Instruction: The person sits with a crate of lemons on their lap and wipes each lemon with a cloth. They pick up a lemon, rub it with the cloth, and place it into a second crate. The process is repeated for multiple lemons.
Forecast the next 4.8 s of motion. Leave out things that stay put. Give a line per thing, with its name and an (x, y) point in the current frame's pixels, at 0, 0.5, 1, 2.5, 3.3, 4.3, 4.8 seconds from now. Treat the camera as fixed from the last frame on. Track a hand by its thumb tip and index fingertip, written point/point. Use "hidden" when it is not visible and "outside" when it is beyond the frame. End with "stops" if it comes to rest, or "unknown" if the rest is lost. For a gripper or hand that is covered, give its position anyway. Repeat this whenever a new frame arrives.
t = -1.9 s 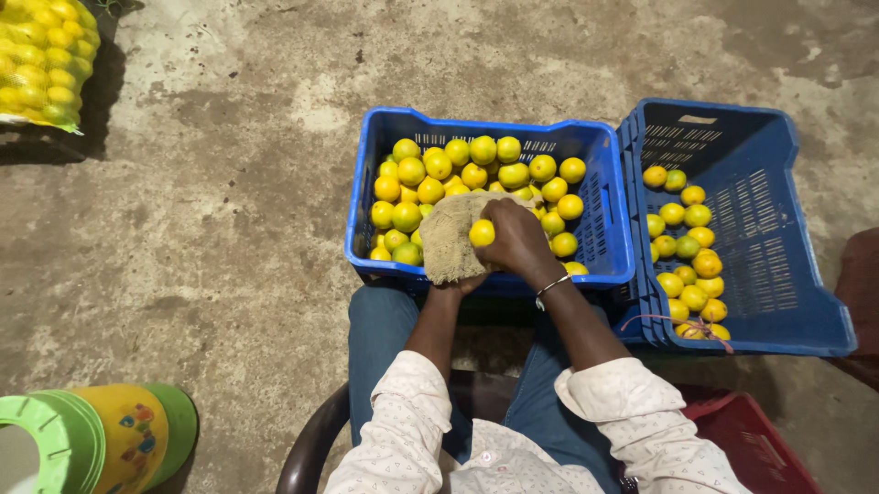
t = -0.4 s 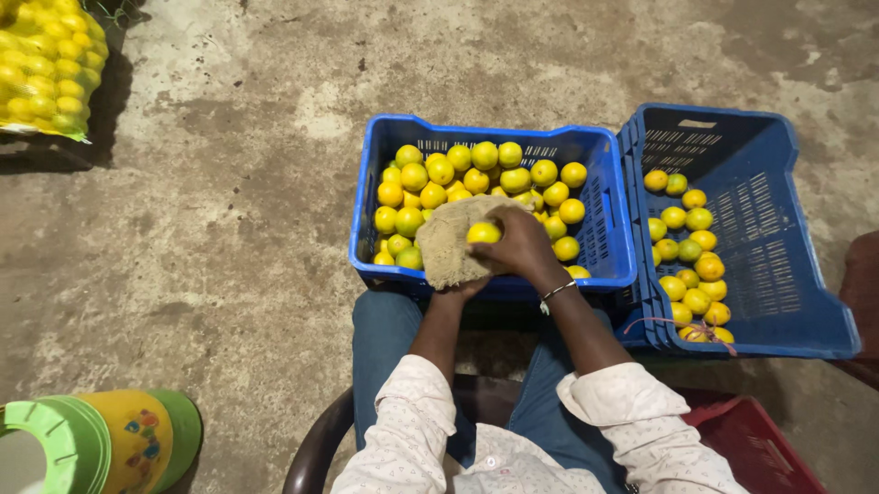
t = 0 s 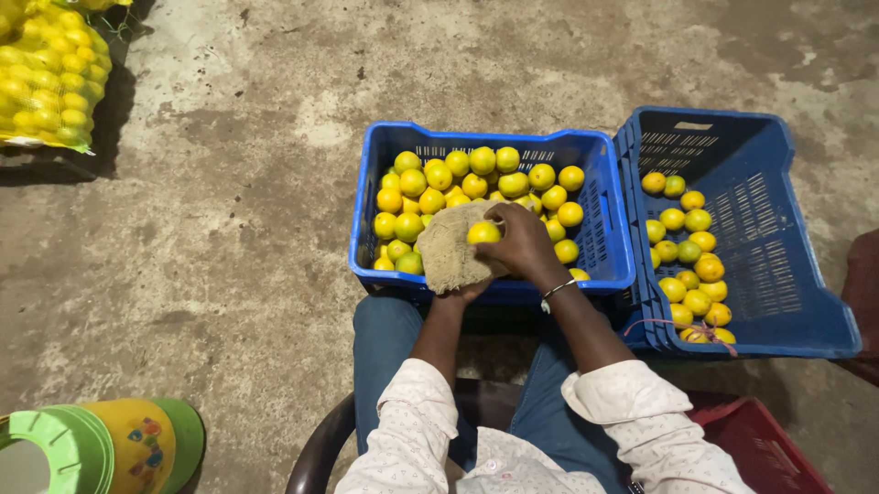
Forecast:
beige burlap cloth: (460, 246) (465, 242) (460, 245) (458, 248) (458, 247) (464, 246) (479, 247)
greenish-yellow lemon: (483, 236) (484, 239) (476, 248) (480, 238) (477, 237) (487, 237) (647, 198)
left hand: (500, 258)/(497, 230) (502, 258)/(493, 229) (504, 265)/(493, 232) (501, 258)/(495, 228) (505, 264)/(495, 227) (512, 267)/(498, 228) (474, 243)/(486, 223)
right hand: (475, 254)/(488, 223) (480, 253)/(482, 223) (472, 267)/(479, 235) (474, 254)/(488, 227) (471, 255)/(485, 219) (481, 257)/(487, 220) (607, 226)/(606, 199)

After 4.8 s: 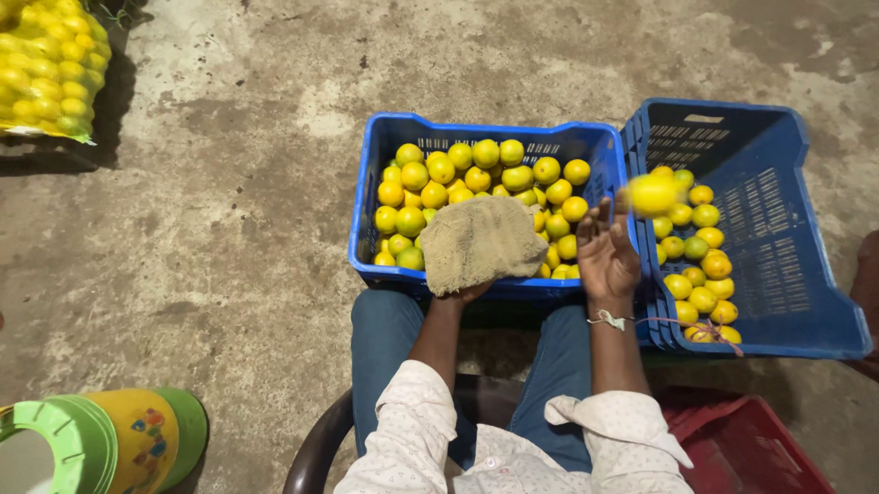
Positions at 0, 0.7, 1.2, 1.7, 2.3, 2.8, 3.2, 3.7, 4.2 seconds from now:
beige burlap cloth: (478, 243) (476, 242) (478, 243) (476, 244) (461, 245) (465, 242) (461, 238) (457, 235) (462, 240)
greenish-yellow lemon: (651, 195) (734, 300) stops
yellow lemon: hidden hidden hidden (569, 209) (484, 230) (481, 250) (472, 251) (475, 234) (470, 228)
left hand: (473, 239)/(486, 218) (499, 262)/(489, 231) (484, 251)/(485, 226) (502, 261)/(493, 228) (484, 245)/(487, 216) (506, 257)/(496, 220) (504, 254)/(495, 220) (448, 228)/(474, 214) (476, 236)/(488, 216)
right hand: (609, 223)/(608, 196) (536, 271)/(540, 240) (539, 273)/(545, 245) (551, 199)/(567, 194) (479, 252)/(491, 215) (474, 269)/(477, 239) (468, 267)/(474, 235) (465, 253)/(478, 215) (457, 248)/(469, 212)

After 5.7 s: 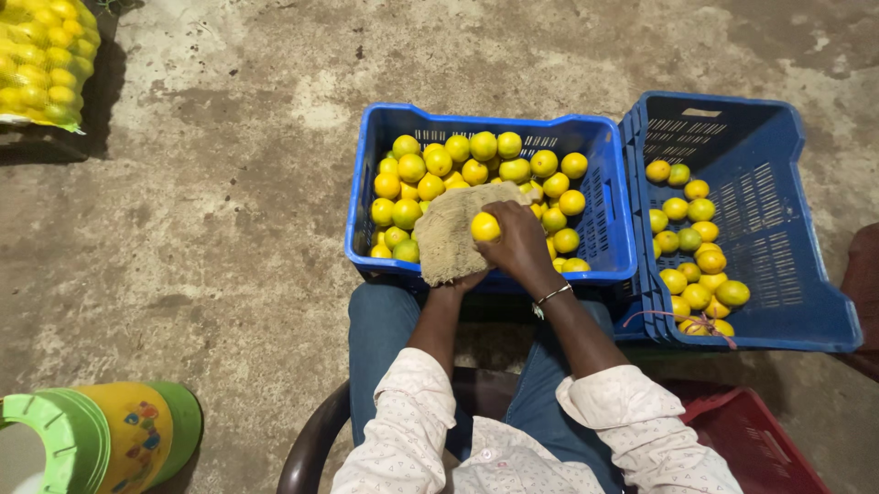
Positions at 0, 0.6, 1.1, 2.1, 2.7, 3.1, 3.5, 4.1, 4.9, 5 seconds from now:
left hand: (477, 234)/(483, 205) (497, 245)/(492, 212) (499, 248)/(492, 219) (493, 248)/(487, 218) (493, 241)/(492, 213) (502, 246)/(493, 213) (507, 245)/(500, 212) (496, 239)/(491, 209) (459, 217)/(482, 203) (504, 243)/(497, 215)

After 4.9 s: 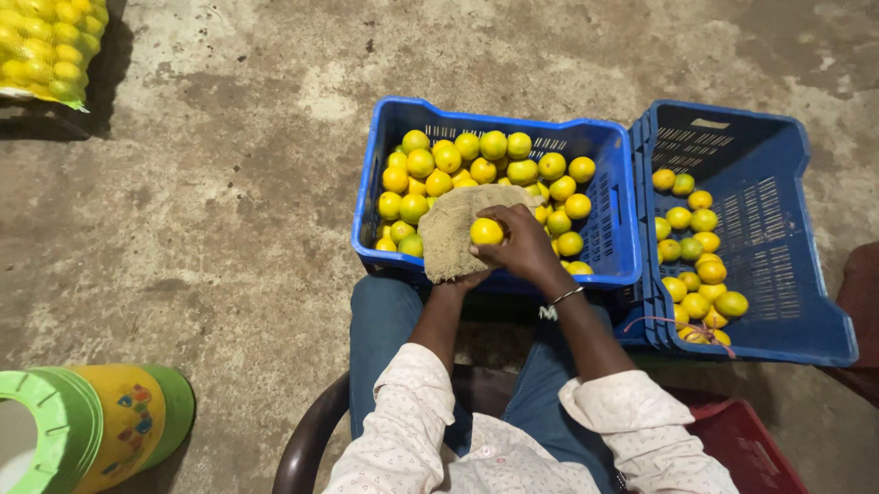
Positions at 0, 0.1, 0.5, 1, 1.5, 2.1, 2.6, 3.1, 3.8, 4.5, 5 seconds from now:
yellow lemon: (486, 233) (487, 226) (483, 232) (486, 225) (484, 233) (490, 222) (483, 235) (492, 221) (489, 222) (487, 233) (678, 217)
left hand: (464, 215)/(487, 202) (506, 242)/(500, 215) (500, 244)/(493, 210) (498, 240)/(496, 208) (491, 234)/(495, 210) (505, 245)/(497, 210) (509, 245)/(498, 207) (507, 248)/(495, 210) (510, 248)/(497, 209) (508, 253)/(500, 216) (503, 243)/(496, 213)
right hand: (478, 251)/(483, 215) (480, 245)/(488, 213) (476, 250)/(494, 220) (476, 240)/(488, 207) (479, 251)/(483, 214) (479, 239)/(491, 206) (474, 250)/(486, 219) (481, 240)/(495, 208) (484, 241)/(493, 207) (476, 250)/(484, 220) (675, 220)/(659, 210)

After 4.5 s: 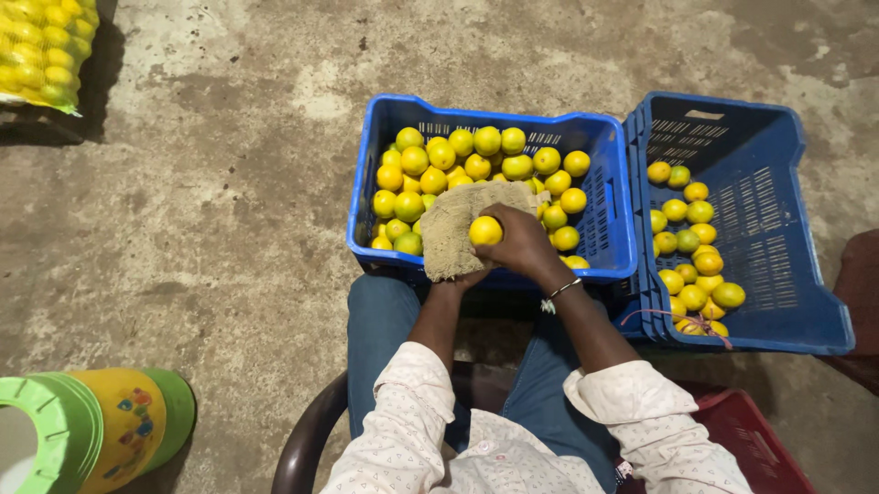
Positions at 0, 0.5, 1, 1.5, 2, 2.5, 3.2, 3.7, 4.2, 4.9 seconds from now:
beige burlap cloth: (466, 228) (477, 228) (474, 225) (483, 221) (481, 223) (476, 216) (463, 217) stops
yellow lemon: (485, 232) (677, 214) (704, 279) stops
orange-yellow lemon: hidden hidden hidden hidden hidden (550, 210) (476, 215) (486, 214) (476, 222) (483, 224)
left hand: (507, 251)/(498, 214) (502, 241)/(494, 212) (500, 235)/(486, 202) (505, 237)/(490, 203) (505, 237)/(493, 205) (500, 234)/(490, 202) (450, 202)/(479, 191) (504, 232)/(493, 196) stops
right hand: (474, 249)/(482, 218) (674, 217)/(658, 207) (524, 267)/(523, 257) (508, 260)/(510, 249) (503, 256)/(507, 241) (536, 225)/(556, 210) (475, 239)/(485, 200) (485, 234)/(487, 194) (476, 238)/(479, 204) (478, 238)/(480, 204)

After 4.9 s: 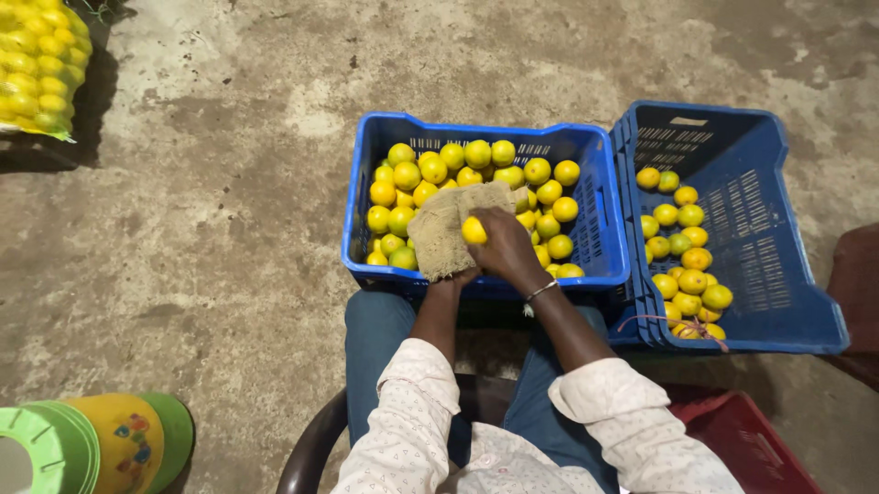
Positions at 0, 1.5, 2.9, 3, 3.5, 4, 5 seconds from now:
left hand: (495, 236)/(482, 203) (491, 238)/(479, 208) (496, 254)/(481, 217) stops

